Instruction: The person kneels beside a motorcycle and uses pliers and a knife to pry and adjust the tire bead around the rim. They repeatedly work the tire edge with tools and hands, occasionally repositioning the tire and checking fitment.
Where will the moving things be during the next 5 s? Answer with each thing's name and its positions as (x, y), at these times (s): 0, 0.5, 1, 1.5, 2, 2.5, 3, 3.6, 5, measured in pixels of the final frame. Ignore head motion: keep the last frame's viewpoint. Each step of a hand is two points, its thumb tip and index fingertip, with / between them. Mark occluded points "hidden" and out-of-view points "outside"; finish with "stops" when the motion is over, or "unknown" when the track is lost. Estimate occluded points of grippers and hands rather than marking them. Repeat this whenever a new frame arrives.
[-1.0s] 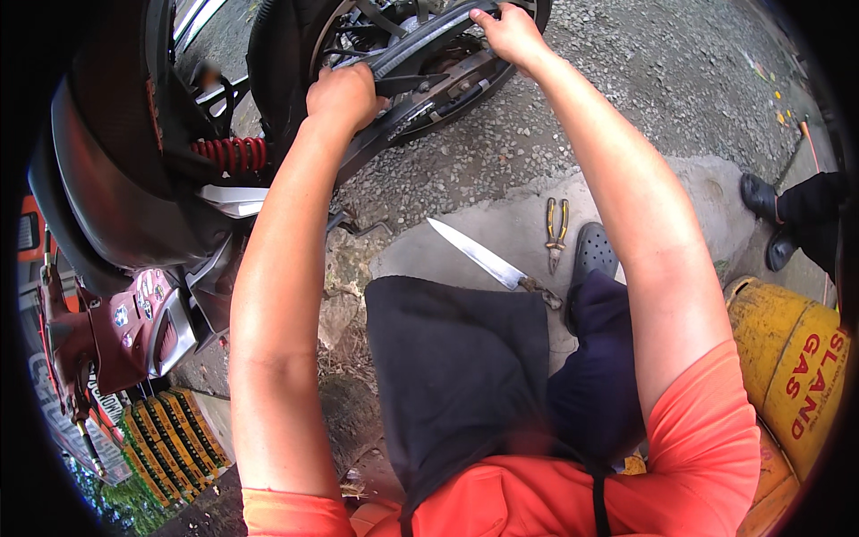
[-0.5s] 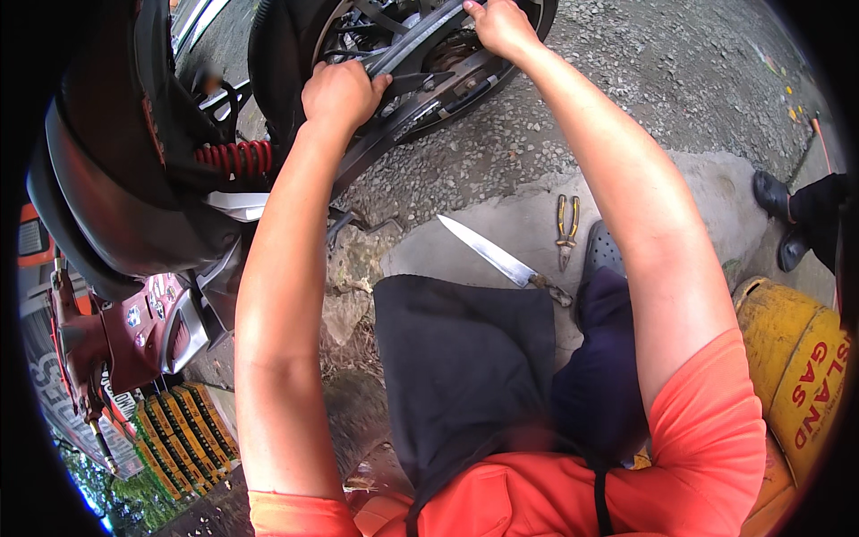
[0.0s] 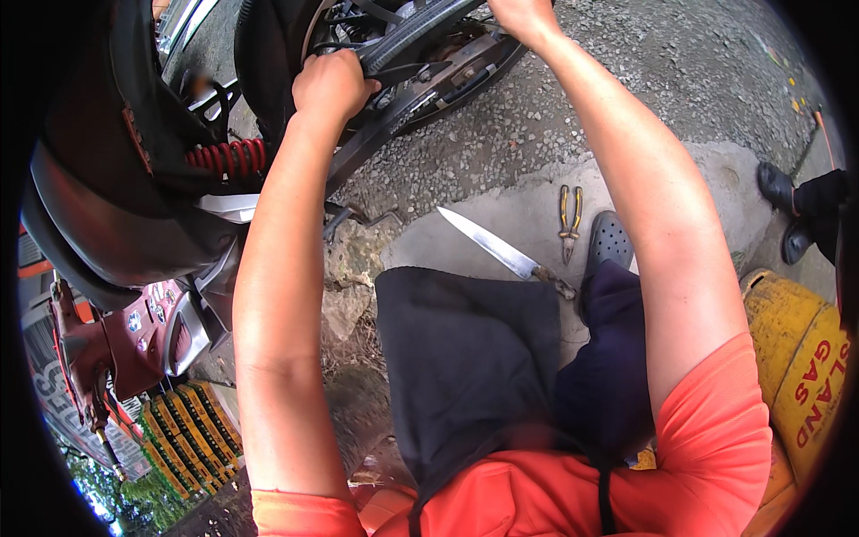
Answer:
black plastic chain guard: (419, 34) (408, 43) (413, 39) (400, 45) (397, 52) (396, 48) (389, 51) (400, 48) (409, 37)
left hand: (374, 87)/(347, 76) (455, 205)/(445, 191) (362, 83)/(349, 67) (353, 75)/(338, 75) (355, 84)/(340, 77) (346, 101)/(333, 62) (353, 99)/(330, 72) (355, 101)/(334, 82) (361, 96)/(335, 88)
right hand: outside outside outside outside outside outside outside outside (497, 10)/(511, 1)

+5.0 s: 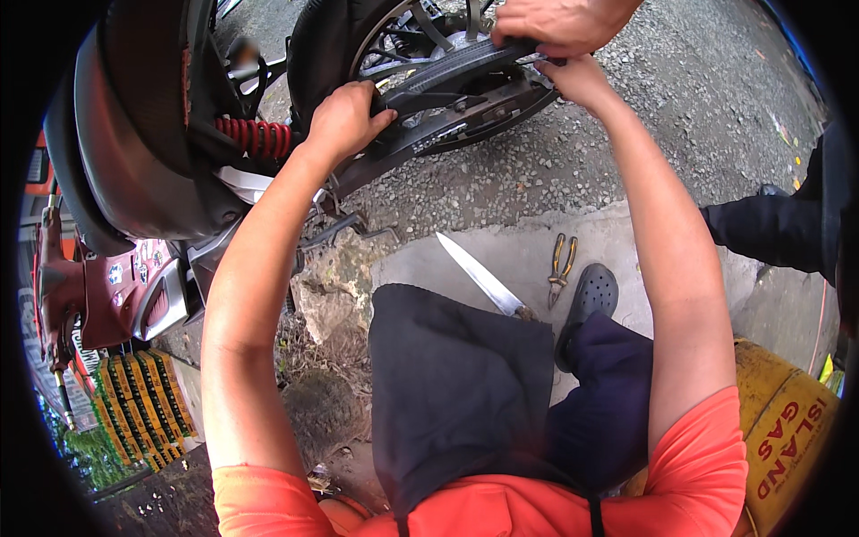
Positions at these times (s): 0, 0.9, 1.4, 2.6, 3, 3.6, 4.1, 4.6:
black plastic chain guard: (447, 68) (442, 70) (439, 75) (432, 76) (438, 83) (437, 93) (432, 90) (428, 86)
left hand: (390, 114)/(366, 101) (373, 119)/(367, 95) (387, 115)/(370, 92) stops
right hand: (532, 60)/(545, 54) (484, 48)/(499, 67) (503, 43)/(512, 56) (503, 35)/(504, 46) (519, 46)/(522, 51) (526, 56)/(523, 65) (518, 35)/(518, 52) (510, 38)/(511, 55)

